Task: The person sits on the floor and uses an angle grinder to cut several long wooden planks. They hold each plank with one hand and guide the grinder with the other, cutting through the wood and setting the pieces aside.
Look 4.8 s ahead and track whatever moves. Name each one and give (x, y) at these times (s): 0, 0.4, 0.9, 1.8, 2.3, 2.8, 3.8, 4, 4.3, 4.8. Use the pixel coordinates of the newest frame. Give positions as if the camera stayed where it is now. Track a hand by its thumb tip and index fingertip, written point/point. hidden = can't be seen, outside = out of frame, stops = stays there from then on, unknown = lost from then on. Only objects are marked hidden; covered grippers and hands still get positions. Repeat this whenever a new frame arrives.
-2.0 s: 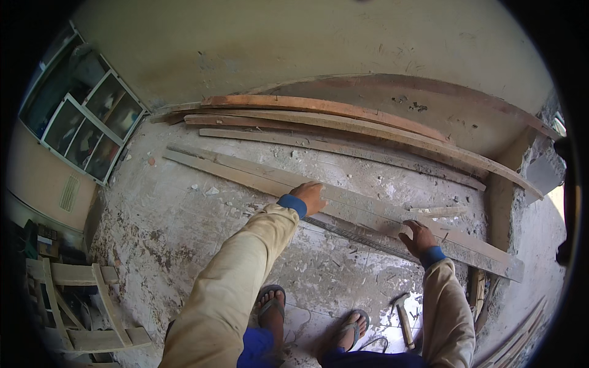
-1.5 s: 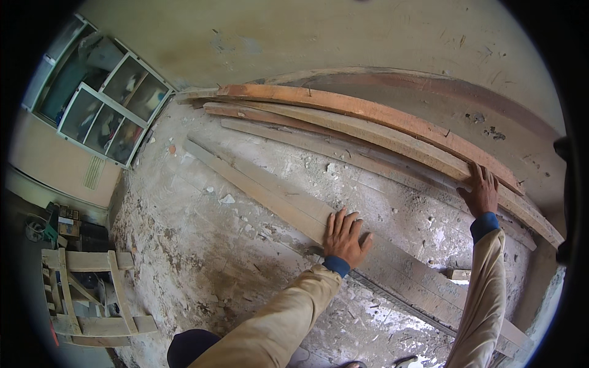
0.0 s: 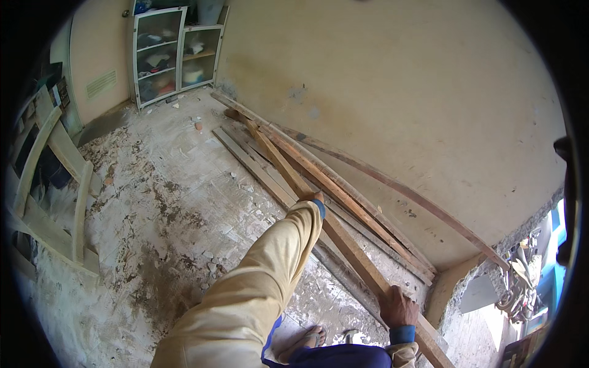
long light-brown wooden plank: (339, 235) (317, 257) (320, 291) (323, 302) (334, 304) stops
teal angle grinder: hidden hidden outside outside outside outside outside outside (359, 364) (363, 345)
left hand: (323, 194)/(317, 201) (315, 238)/(314, 246) (290, 254)/(304, 239) (275, 260)/(280, 253) (318, 290)/(326, 284) (282, 274)/(288, 264) (291, 304)/(312, 297) (307, 309)/(324, 299) (323, 357)/(332, 344) (341, 365)/outside
right hand: (380, 299)/(393, 294) (383, 317)/(394, 325) (334, 306)/(349, 304) (308, 338)/(307, 339) (328, 338)/(321, 333) (305, 363)/(309, 358) outside outside (343, 366)/outside (365, 352)/(348, 339)

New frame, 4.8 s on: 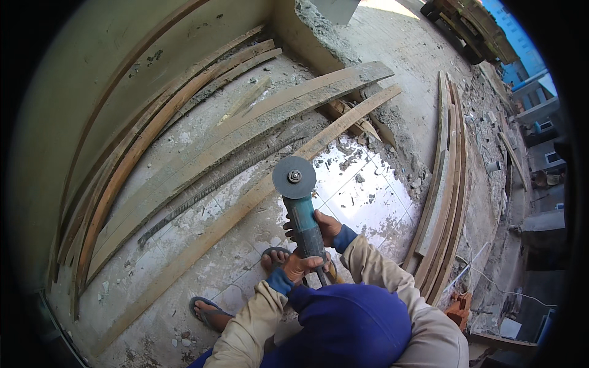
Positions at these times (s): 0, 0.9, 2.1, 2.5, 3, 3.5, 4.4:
long light-brown wooden plank: (235, 213) (239, 221) (236, 259) (199, 241) (229, 260) (235, 258) (235, 258)
teal angle grinder: (302, 216) (358, 216) (363, 224) (361, 223) (362, 222) (350, 211) (350, 216)
left hand: (320, 259)/(327, 255) (209, 254)/(203, 239) (238, 268)/(230, 248) (200, 257)/(193, 239) (219, 281)/(217, 262) (332, 247)/(325, 241) (342, 256)/(335, 250)
right hand: (317, 210)/(288, 216) (361, 208)/(350, 205) (363, 216)/(359, 218) (358, 219)/(356, 219) (356, 219)/(358, 219) (341, 210)/(345, 204) (343, 210)/(347, 210)

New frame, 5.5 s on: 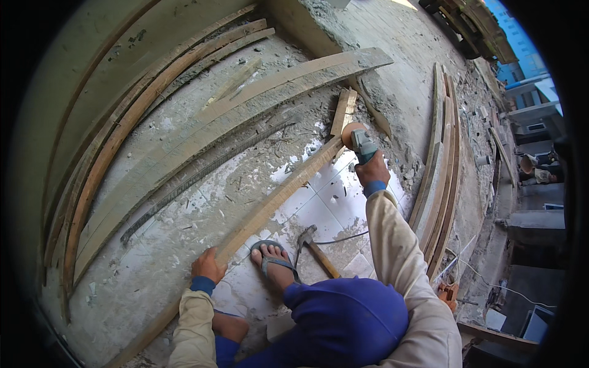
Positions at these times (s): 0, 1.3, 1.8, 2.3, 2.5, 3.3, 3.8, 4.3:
teal angle grinder: (365, 152) (363, 154) (363, 155) (364, 163) (371, 167) (337, 166) (339, 165) (357, 162)
left hand: (226, 266)/(215, 249) (228, 265)/(218, 248) (229, 265)/(218, 247) (230, 265)/(217, 251) (229, 262)/(214, 248) (227, 252)/(211, 240) stops
right hand: (360, 166)/(373, 157) (359, 170)/(373, 161) (358, 170)/(373, 161) (354, 167)/(369, 161) (362, 175)/(380, 166) (335, 185)/(349, 167) (336, 185)/(351, 169) (351, 180)/(367, 167)

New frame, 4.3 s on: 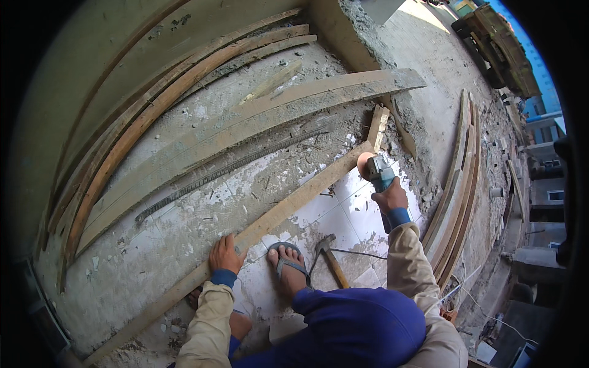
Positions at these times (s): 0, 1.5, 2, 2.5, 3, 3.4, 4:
long light-brown wooden plank: (241, 243) (248, 224) (241, 233) (252, 237) (255, 242) stops
teal angle grinder: (382, 178) (374, 201) (346, 206) (340, 213) (345, 212) stops
left hand: (245, 251)/(232, 235) (255, 236)/(244, 214) (232, 254)/(220, 239) (242, 255)/(234, 241) stops
right hand: (374, 195)/(391, 184) (366, 217)/(382, 205) (346, 225)/(358, 207) (343, 231)/(354, 214) (346, 234)/(358, 215) stops

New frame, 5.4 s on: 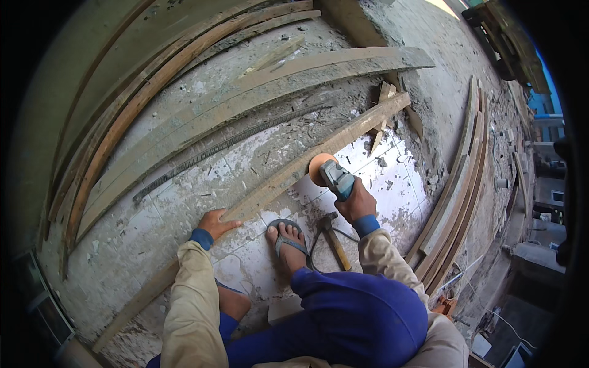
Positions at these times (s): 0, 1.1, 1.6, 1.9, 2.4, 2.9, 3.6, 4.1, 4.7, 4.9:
long light-brown wooden plank: (250, 204) (235, 213) (258, 189) (259, 190) (258, 190) (253, 195) (250, 196) (253, 194) (266, 191) (262, 194)
teal angle grinder: (340, 181) (363, 179) (354, 179) (346, 167) (352, 159) (331, 178) (354, 172) (357, 188) (340, 170) (338, 167)
left hand: (237, 223)/(231, 215) (219, 242)/(208, 220) (258, 202)/(251, 179) (260, 202)/(253, 179) (258, 203)/(252, 178) (247, 212)/(240, 189) (243, 219)/(234, 192) (224, 234)/(215, 212) (247, 221)/(234, 200) (248, 220)/(235, 201)
right hand: (340, 201)/(351, 184) (359, 199)/(374, 186) (352, 199)/(365, 184) (347, 189)/(359, 172) (351, 182)/(365, 167) (339, 198)/(347, 181) (353, 195)/(366, 181) (354, 209)/(369, 195) (347, 191)/(356, 176) (347, 187)/(355, 172)

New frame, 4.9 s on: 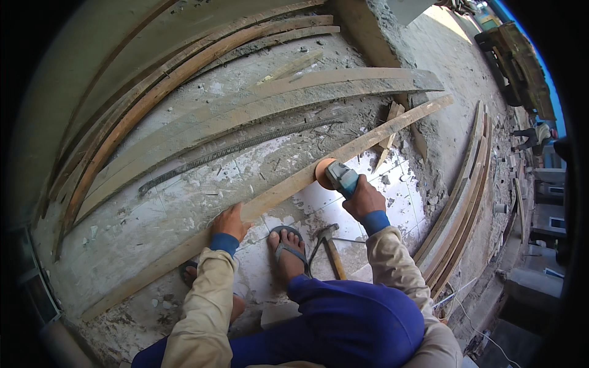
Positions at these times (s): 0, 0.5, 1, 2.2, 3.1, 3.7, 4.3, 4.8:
long light-brown wooden plank: (267, 200) (262, 203) (260, 203) (270, 199) (286, 198) (233, 222) (212, 230) (246, 207)
teal angle grinder: (343, 180) (377, 177) (366, 190) (338, 187) (387, 208) (385, 206) stops
left hand: (251, 224)/(240, 204) (251, 224)/(241, 202) (199, 227)/(196, 214) (237, 232)/(229, 210) (232, 240)/(233, 221) (218, 243)/(208, 216) (192, 254)/(181, 237) (254, 208)/(246, 196)
right hand: (351, 200)/(360, 186) (371, 198)/(387, 187) (363, 212)/(378, 200) (345, 207)/(354, 193) (375, 218)/(393, 213) (372, 215)/(389, 207) (375, 209)/(387, 199) (371, 214)/(388, 201)

